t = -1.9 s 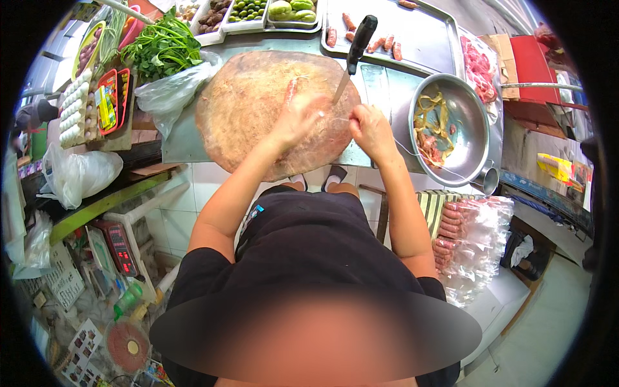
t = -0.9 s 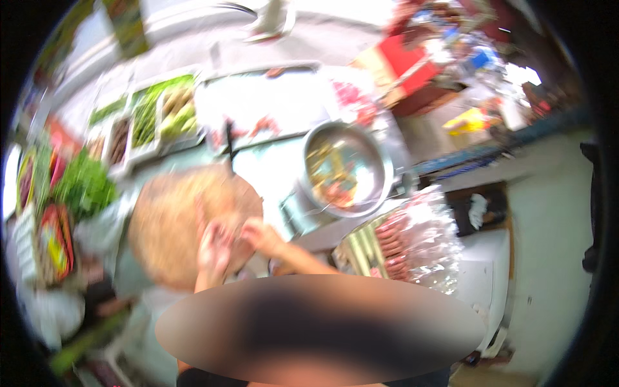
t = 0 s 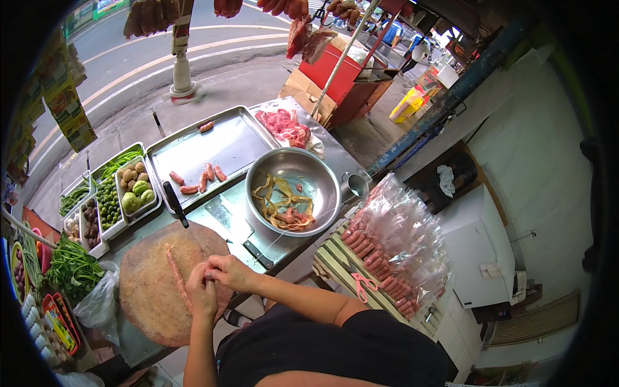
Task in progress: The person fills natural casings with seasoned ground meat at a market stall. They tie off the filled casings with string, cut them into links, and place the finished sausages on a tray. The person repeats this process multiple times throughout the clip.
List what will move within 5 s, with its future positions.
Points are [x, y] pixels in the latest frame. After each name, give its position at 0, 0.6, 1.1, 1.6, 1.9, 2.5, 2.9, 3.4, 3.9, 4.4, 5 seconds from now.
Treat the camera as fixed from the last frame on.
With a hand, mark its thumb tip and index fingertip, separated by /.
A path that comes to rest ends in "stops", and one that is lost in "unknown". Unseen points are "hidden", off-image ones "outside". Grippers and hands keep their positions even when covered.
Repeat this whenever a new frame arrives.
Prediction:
long filled sausage: [178, 276] [178, 276] [178, 276] [183, 286] [162, 268] [193, 290] [200, 295] [202, 288] [201, 282] [205, 284] [213, 283]
white string: [276, 240] [273, 239] [266, 251] [270, 251] [265, 253] [205, 264] [213, 269] [218, 261] [214, 269] [221, 267] [222, 271]
left hand: [208, 272]/[210, 263] [200, 274]/[203, 276] [205, 273]/[215, 262] [189, 300]/[189, 292] [169, 266]/[169, 267] [204, 282]/[208, 290] [207, 283]/[216, 290] [207, 270]/[214, 280] [202, 271]/[208, 281] [207, 272]/[213, 286] [216, 280]/[222, 290]
right hand: [208, 272]/[210, 272] [210, 276]/[210, 272] [223, 276]/[212, 278] [221, 264]/[216, 263] [217, 275]/[209, 268] [216, 276]/[190, 267] [220, 281]/[205, 274] [218, 277]/[206, 265] [220, 277]/[204, 263] [223, 278]/[211, 265] [226, 282]/[214, 275]

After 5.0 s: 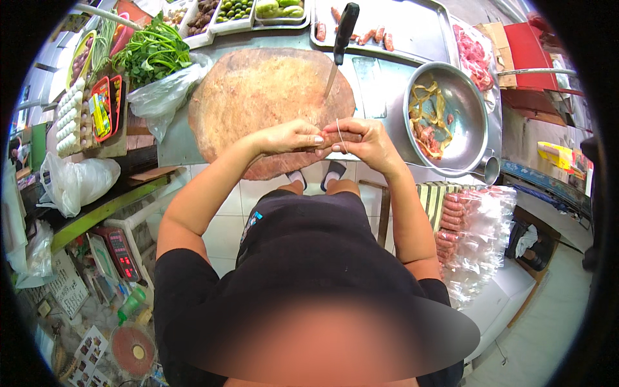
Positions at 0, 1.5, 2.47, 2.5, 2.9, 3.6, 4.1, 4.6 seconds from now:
long filled sausage: [324, 141] [330, 115] [292, 118] [297, 117] [308, 123] [312, 134] [319, 93] [321, 80]
white string: [340, 135] [384, 147] [366, 111] [361, 114] [369, 122] [408, 155] [399, 137] [400, 134]
left hand: [327, 140]/[322, 153] [320, 123]/[319, 124] [316, 123]/[309, 123] [314, 122]/[308, 123] [306, 120]/[301, 121] [332, 132]/[322, 137] [326, 93]/[321, 96] [322, 85]/[325, 86]
right hand: [336, 149]/[329, 133] [326, 141]/[323, 133] [411, 86]/[404, 90] [425, 86]/[417, 89] [423, 94]/[417, 98] [334, 135]/[333, 111] [340, 101]/[341, 92] [335, 97]/[336, 86]

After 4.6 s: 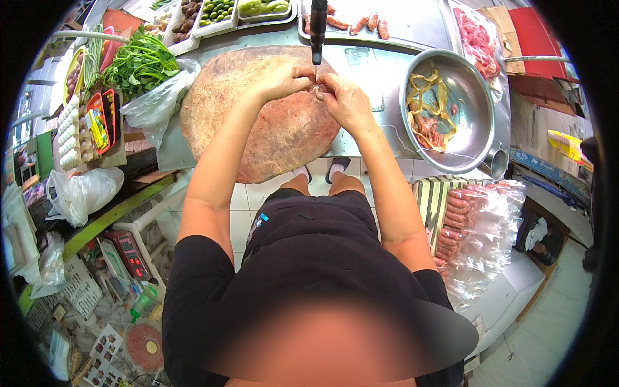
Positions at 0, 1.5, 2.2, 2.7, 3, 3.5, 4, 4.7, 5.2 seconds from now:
long filled sausage: [305, 79] [284, 89] stops
short sausage link: hidden [293, 48] [351, 20] stops
white string: [395, 131] [392, 142] [401, 142] [405, 143] [410, 143] [399, 141] [404, 139] [411, 158] [416, 157]
left hand: [309, 83]/[313, 83] [285, 36]/[288, 37] [304, 121]/[310, 121] [315, 112]/[333, 112] [332, 116]/[345, 113] [333, 122]/[347, 120] [345, 125]/[345, 149] [332, 128]/[335, 121] [321, 132]/[325, 130]
right hand: [324, 94]/[324, 83] [341, 110]/[340, 110] [319, 124]/[321, 121] [323, 124]/[320, 124] [337, 125]/[331, 125] [342, 127]/[339, 126] [354, 131]/[355, 125] [342, 131]/[344, 132] [337, 142]/[340, 132]

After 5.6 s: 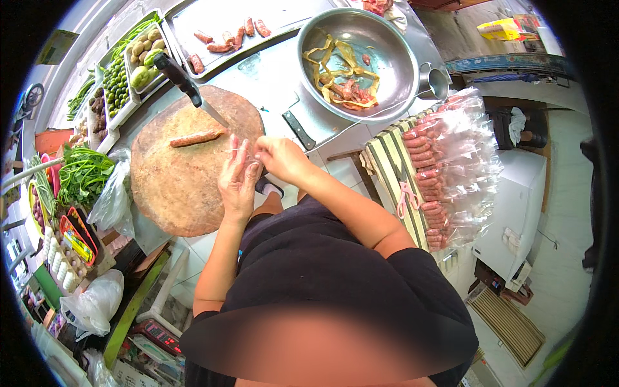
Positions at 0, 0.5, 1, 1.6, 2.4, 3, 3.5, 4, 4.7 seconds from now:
long filled sausage: [196, 138] [203, 136] [224, 164] [243, 176] [245, 181] [241, 184] [245, 183] [260, 186] [279, 173]
white string: [329, 140] [327, 147] [338, 136] [337, 135] hidden hidden hidden hidden [319, 121]
left hand: [255, 163]/[244, 141] [202, 141]/[198, 125] [221, 164]/[237, 158] [249, 148]/[245, 126] [261, 170]/[269, 170] [257, 169]/[266, 180] [264, 172]/[267, 183] [275, 187]/[276, 187] [282, 173]/[277, 169]
right hand: [262, 153]/[258, 151] [243, 189]/[244, 182] [259, 157]/[248, 131] [258, 161]/[249, 148] [267, 159]/[265, 148] [270, 160]/[264, 153] [274, 163]/[270, 156] [269, 176]/[285, 181] [280, 166]/[288, 174]

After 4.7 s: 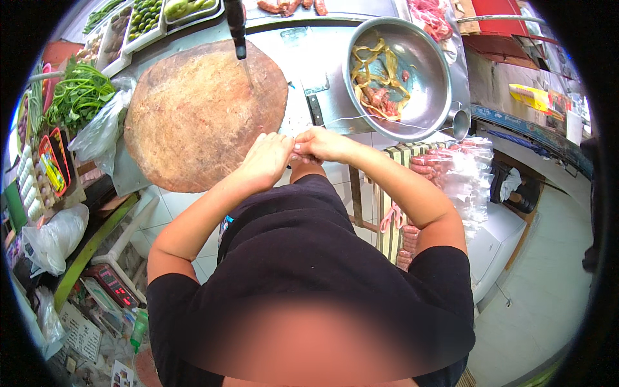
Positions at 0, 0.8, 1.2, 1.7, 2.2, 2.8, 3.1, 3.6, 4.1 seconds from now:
long filled sausage: [289, 155] [305, 174] [318, 169] [310, 133] [282, 130] [244, 132] [252, 140] [249, 138] [234, 129]
white string: [348, 118] [372, 125] [377, 124] [371, 122] [386, 123] [266, 104] [275, 109] [276, 100] [270, 91]
left hand: [292, 155]/[288, 150] [305, 173]/[303, 172] [310, 169]/[314, 166] [304, 109]/[310, 116] [272, 109]/[285, 115] [228, 112]/[237, 118] [244, 115]/[249, 127] [241, 112]/[245, 119] [222, 102]/[228, 111]
right hand: [293, 148]/[297, 159] [316, 171]/[326, 180] [342, 173]/[350, 178] [414, 70]/[413, 67] [300, 123]/[289, 118] [310, 55]/[302, 63] [296, 58]/[293, 66] [329, 41]/[324, 50] [349, 50]/[342, 57]

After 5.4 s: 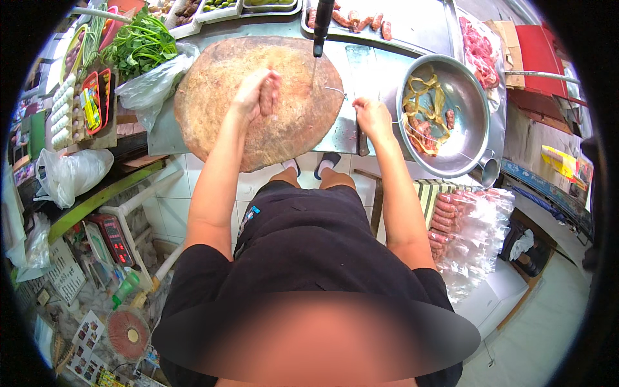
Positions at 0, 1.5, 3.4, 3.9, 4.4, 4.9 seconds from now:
long filled sausage: [266, 99] [288, 55] hidden hidden hidden hidden
white string: [343, 94] [328, 115] [466, 155] stops
partly filled casing piece: hidden hidden [415, 93] [411, 96] [397, 106] [387, 110]
metal stapler: hidden hidden [425, 326] [402, 312] [407, 323] [458, 240]
left hand: [267, 71]/[274, 78] [301, 42]/[304, 38] [418, 100]/[416, 95] [413, 97]/[416, 96] [390, 94]/[390, 91] [368, 109]/[364, 110]
right hand: [357, 108]/[357, 105] [353, 95]/[350, 89] [417, 263]/[421, 262] [410, 314]/[399, 312] [407, 321]/[406, 319] [445, 242]/[453, 239]

